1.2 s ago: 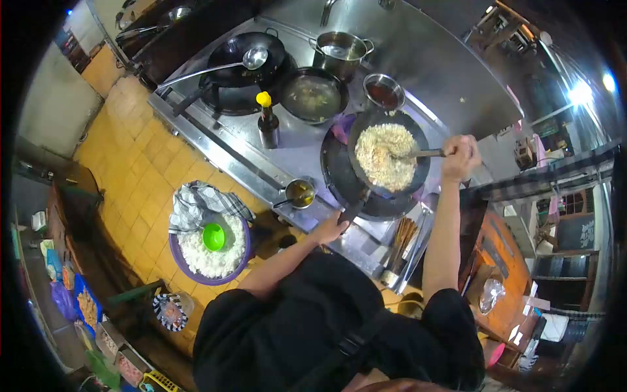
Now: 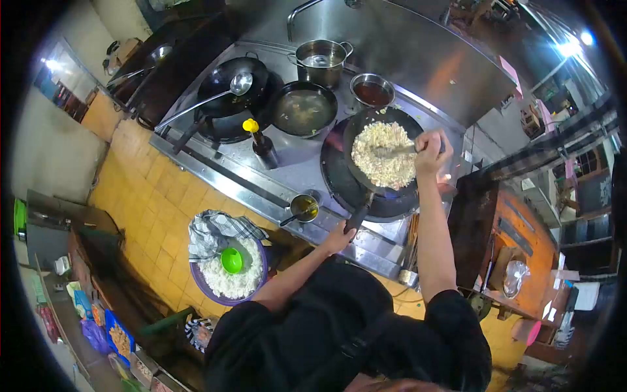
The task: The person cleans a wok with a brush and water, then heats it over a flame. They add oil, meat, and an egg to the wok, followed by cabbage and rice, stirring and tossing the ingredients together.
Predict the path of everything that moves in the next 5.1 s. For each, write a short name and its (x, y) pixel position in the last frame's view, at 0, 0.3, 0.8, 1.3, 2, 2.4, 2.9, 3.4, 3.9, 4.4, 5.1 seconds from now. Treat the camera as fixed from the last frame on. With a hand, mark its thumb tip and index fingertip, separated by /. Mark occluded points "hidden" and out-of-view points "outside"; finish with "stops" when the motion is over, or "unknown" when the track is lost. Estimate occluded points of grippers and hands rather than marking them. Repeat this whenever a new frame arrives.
large black wok with fried rice: (385, 152) (387, 152) (385, 171) (388, 175) (384, 164) (378, 165) (376, 166) (375, 166) (380, 158) (378, 160) (385, 170)
long-handled steel ladle: (399, 150) (404, 155) (401, 196) (398, 217) (396, 177) (393, 190) (384, 181) (388, 173) (392, 169) (393, 165) (396, 202)
left hand: (355, 227)/(350, 222) (359, 230)/(352, 225) (395, 227)/(391, 232) (387, 248)/(383, 254) (369, 220)/(365, 218) (377, 221)/(374, 223) (372, 223)/(368, 220) (371, 222)/(369, 221) (371, 220)/(368, 221) (371, 220)/(368, 220) (378, 240)/(374, 249)
right hand: (437, 128)/(430, 138) (431, 167)/(425, 167) (434, 257)/(434, 234) (430, 278)/(427, 253) (400, 225)/(403, 226) (414, 246)/(420, 249) (389, 228)/(388, 235) (392, 221)/(397, 227) (396, 218)/(403, 222) (394, 213)/(402, 218) (428, 268)/(427, 246)

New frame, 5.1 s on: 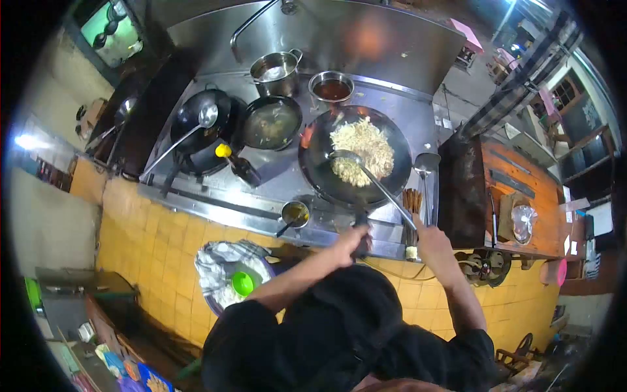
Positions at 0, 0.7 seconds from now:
long-handled steel ladle: (375, 181) (387, 166)
left hand: (368, 223)/(367, 232) (353, 207)/(351, 209)
right hand: (426, 236)/(418, 215) (409, 227)/(413, 205)

